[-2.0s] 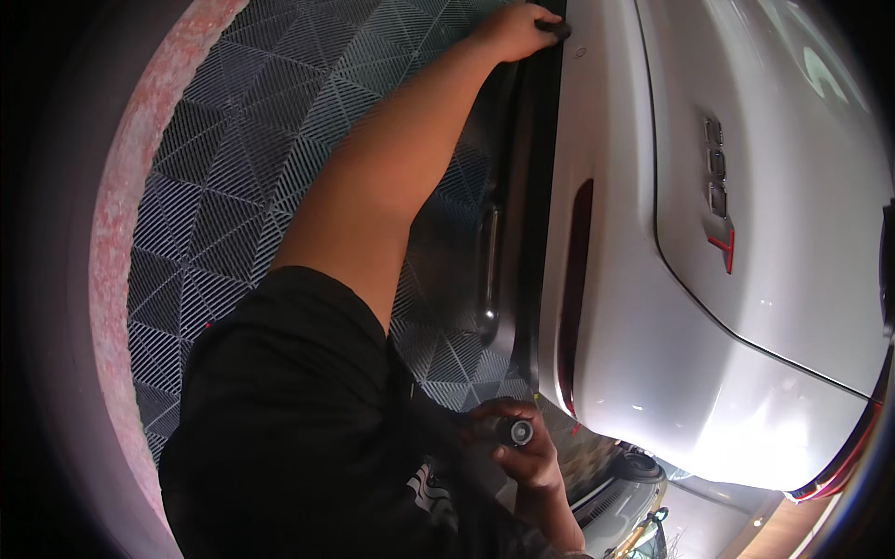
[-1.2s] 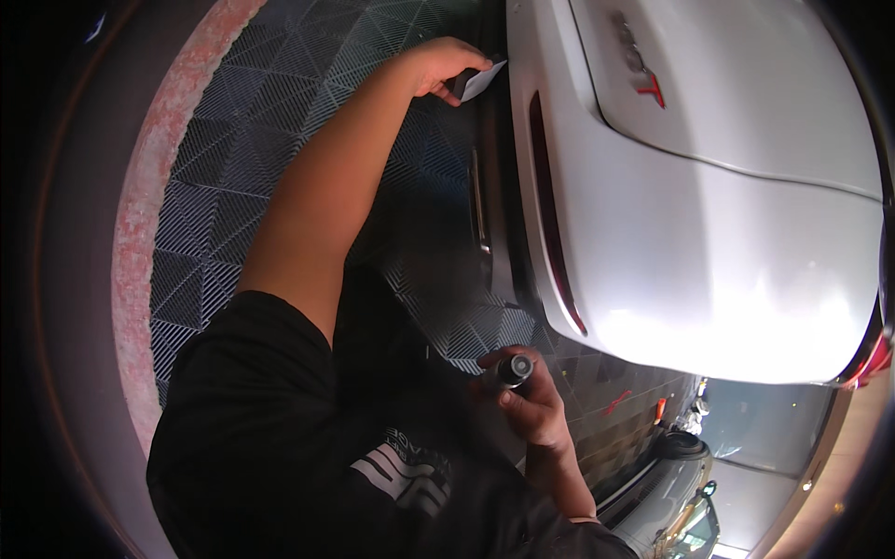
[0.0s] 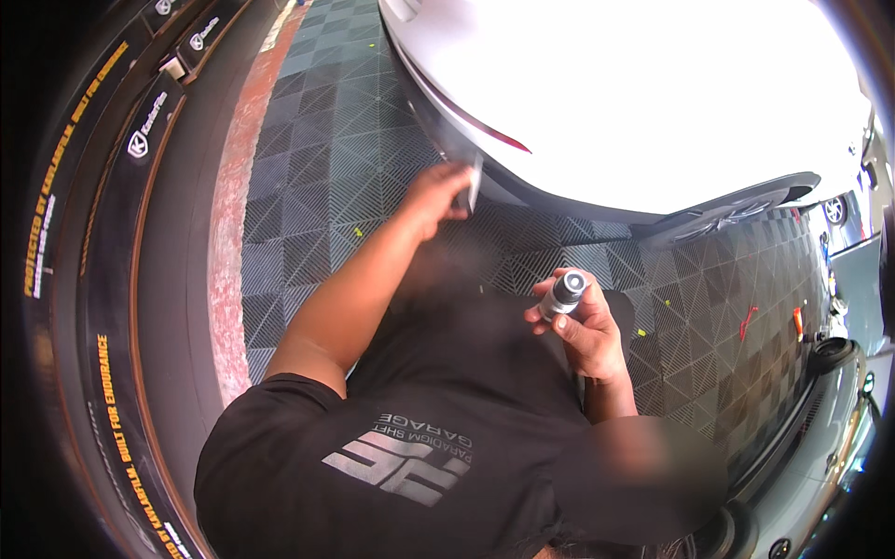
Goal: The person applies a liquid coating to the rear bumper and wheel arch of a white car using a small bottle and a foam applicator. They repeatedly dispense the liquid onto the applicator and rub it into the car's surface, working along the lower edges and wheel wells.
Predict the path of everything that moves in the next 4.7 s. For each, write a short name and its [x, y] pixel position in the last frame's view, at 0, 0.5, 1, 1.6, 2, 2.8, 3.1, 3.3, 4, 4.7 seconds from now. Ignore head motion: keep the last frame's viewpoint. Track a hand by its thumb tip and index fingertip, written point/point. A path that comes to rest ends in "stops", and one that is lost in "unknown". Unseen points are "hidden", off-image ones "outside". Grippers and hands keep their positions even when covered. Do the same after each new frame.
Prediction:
small coating bottle with black neck: [562, 295] [548, 292] [447, 296] hidden hidden hidden hidden hidden hidden hidden
gray foam applicator block: [468, 186] [394, 185] [413, 274] [165, 334] hidden hidden hidden hidden outside hidden
left hand: [468, 170]/[470, 168] [375, 175]/[393, 173] [400, 264]/[407, 259] [123, 295]/[185, 284] unknown
right hand: [555, 317]/[559, 271] [542, 319]/[539, 270] [455, 327]/[424, 279] unknown

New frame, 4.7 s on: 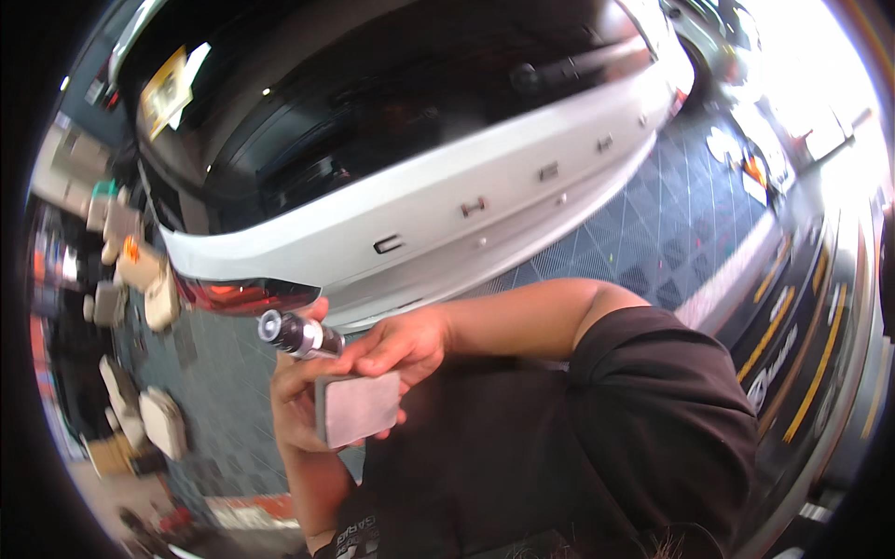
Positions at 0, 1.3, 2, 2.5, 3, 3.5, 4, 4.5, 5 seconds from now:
small coating bottle with black neck: [303, 337] [474, 345] [471, 334] [478, 339] [476, 342] [476, 340] [471, 335] [469, 350] [460, 356]
gray foam applicator block: [358, 408] [562, 268] [575, 222] [545, 248] [553, 235] [551, 236] [564, 231] [543, 241] [489, 276]
left hand: [363, 437]/[340, 364] [472, 353]/[484, 342] [470, 339]/[479, 331] [475, 344]/[486, 339] [472, 346]/[483, 342] [472, 345]/[484, 338] [473, 341]/[480, 328] [463, 351]/[478, 347] [464, 371]/[475, 365]
right hand: [357, 363]/[323, 398] [563, 269]/[570, 262] [578, 229]/[586, 219] [540, 251]/[549, 243] [552, 238]/[561, 228] [555, 234]/[562, 228] [568, 227]/[573, 224] [548, 237]/[554, 234] [486, 278]/[499, 274]

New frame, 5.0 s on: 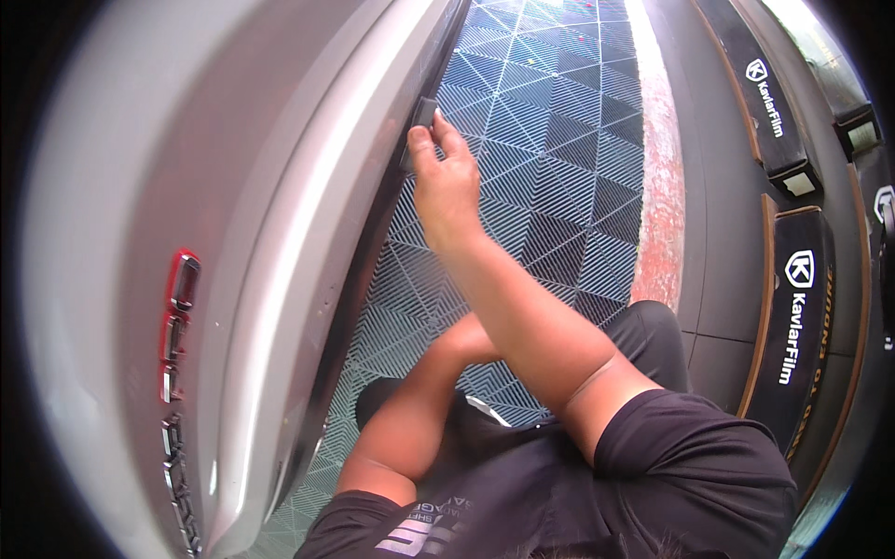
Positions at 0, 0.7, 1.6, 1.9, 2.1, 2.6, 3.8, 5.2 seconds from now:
small coating bottle with black neck: [503, 324] [496, 354] [505, 388] [486, 423] [470, 463] [429, 475] [478, 507] [461, 520]
gray foam applicator block: [420, 130] [439, 95] [449, 45] [426, 85] [403, 137] [331, 330] [334, 357] [398, 434]
left hand: [539, 340]/[541, 312] [483, 361]/[500, 343] [493, 400]/[508, 376] [486, 440]/[485, 411] [475, 474]/[469, 446] [432, 489]/[423, 461] [462, 518]/[465, 497] [461, 529]/[443, 516]
right hand: [416, 130]/[435, 116] [433, 114]/[432, 79] [438, 35]/[441, 17] [424, 72]/[432, 66] [398, 126]/[412, 115] [328, 342]/[345, 291] [342, 366]/[320, 349] [396, 420]/[373, 416]

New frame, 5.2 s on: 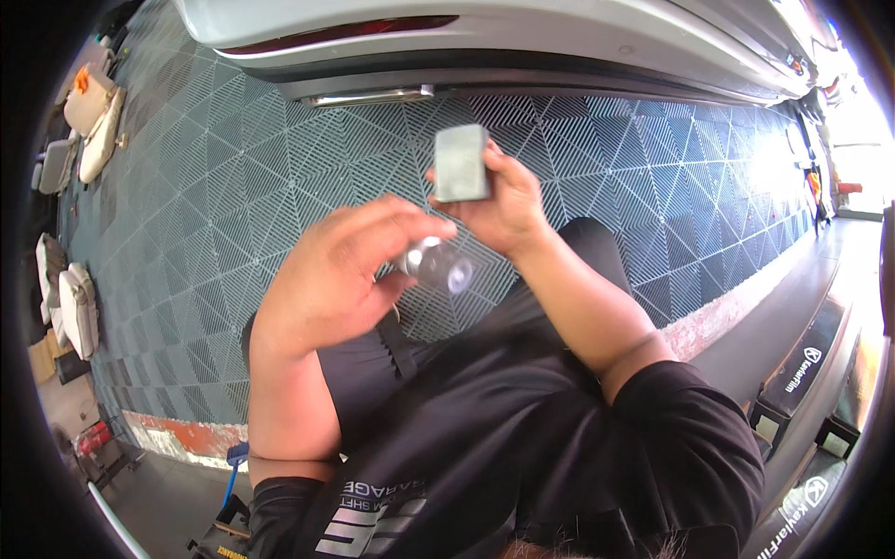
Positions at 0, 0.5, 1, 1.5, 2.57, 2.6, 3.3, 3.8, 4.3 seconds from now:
small coating bottle with black neck: [431, 263] [462, 172] [435, 171] [340, 180] [371, 200] [372, 199] [348, 203] [349, 190] [341, 191]
gray foam applicator block: [461, 164] [505, 199] [498, 195] [501, 154] [348, 87] [355, 86] [541, 90] [296, 110] [307, 82]
left hand: [400, 280]/[443, 229] [423, 178]/[467, 144] [417, 194]/[443, 144] [354, 204]/[341, 162] [360, 217]/[375, 195] [361, 216]/[376, 194] [337, 221]/[351, 196] [337, 211]/[350, 186] [330, 210]/[343, 186]
right hand: [490, 149]/[466, 133] [541, 177]/[504, 170] [531, 171]/[492, 167] [541, 145]/[508, 131] [339, 95]/[353, 74] [346, 95]/[359, 74] [551, 77]/[557, 79] [297, 132]/[294, 101] [300, 91]/[307, 69]

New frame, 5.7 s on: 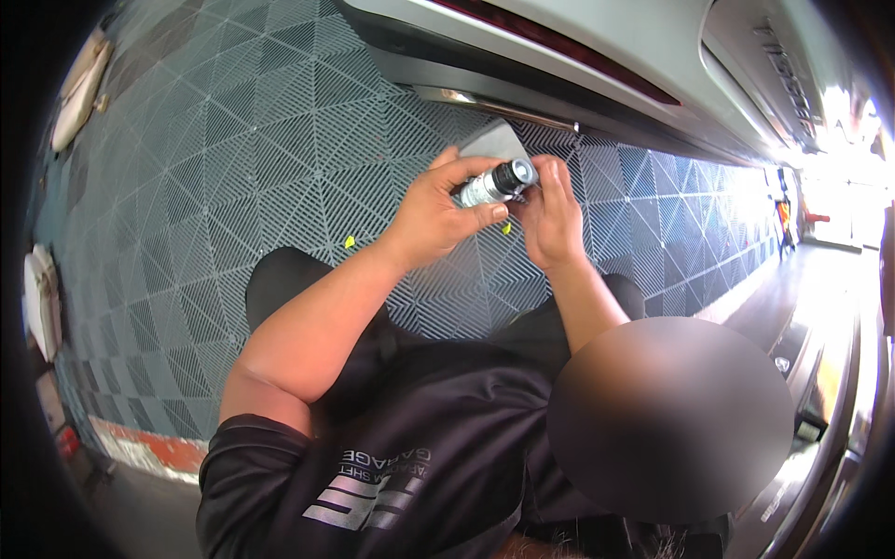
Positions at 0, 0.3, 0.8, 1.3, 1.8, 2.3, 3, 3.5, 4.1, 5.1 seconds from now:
small coating bottle with black neck: [492, 183] [497, 189] [548, 212] [590, 221] [597, 219] [585, 225] [535, 223] [540, 213] [551, 229] [547, 275]
gray foam applicator block: [494, 150] [480, 152] [516, 163] [409, 79] [553, 99] [339, 41] [380, 32] [466, 71] [360, 28] outside
left hand: [505, 219]/[503, 173] [515, 213]/[498, 162] [522, 209]/[514, 157] [410, 106]/[399, 89] [537, 113]/[566, 113] [338, 53]/[346, 38] [397, 48]/[377, 19] [483, 96]/[464, 55] [371, 34]/[362, 12] [353, 10]/outside
right hand: [544, 163]/[528, 162] [479, 240]/[492, 192] [522, 243]/[524, 202] [565, 253]/[568, 206] [577, 249]/[573, 203] [567, 251]/[565, 206] [520, 249]/[519, 211] [525, 237]/[523, 198] [534, 253]/[535, 213] [509, 301]/[538, 254]

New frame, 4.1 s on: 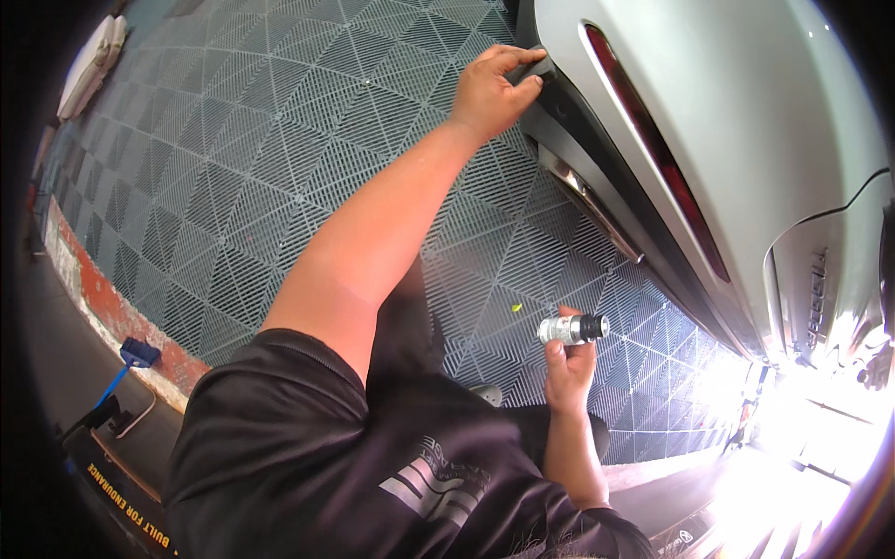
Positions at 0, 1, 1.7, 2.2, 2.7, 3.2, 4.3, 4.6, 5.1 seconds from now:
small coating bottle with black neck: [572, 330] [555, 365] [548, 312] [517, 155] [518, 68] [466, 60] [450, 116] [440, 136] [472, 142]
gray foam applicator block: [533, 70] [528, 36] [463, 84] [437, 150] [448, 101] [413, 84] [424, 30] [494, 0] outside
left hand: [538, 82]/[542, 58] [528, 49]/[538, 29] [453, 63]/[474, 69] [422, 116]/[462, 127] [420, 64]/[469, 80] [388, 58]/[434, 71] [406, 17]/[433, 27] [494, 8]/outside outside
right hand: [550, 341]/[564, 309] [515, 369]/[553, 344] [506, 313]/[544, 291] [520, 182]/[536, 132] [550, 100]/[517, 36] [488, 78]/[472, 31] [423, 134]/[444, 100] [420, 154]/[436, 118] [450, 157]/[469, 124]

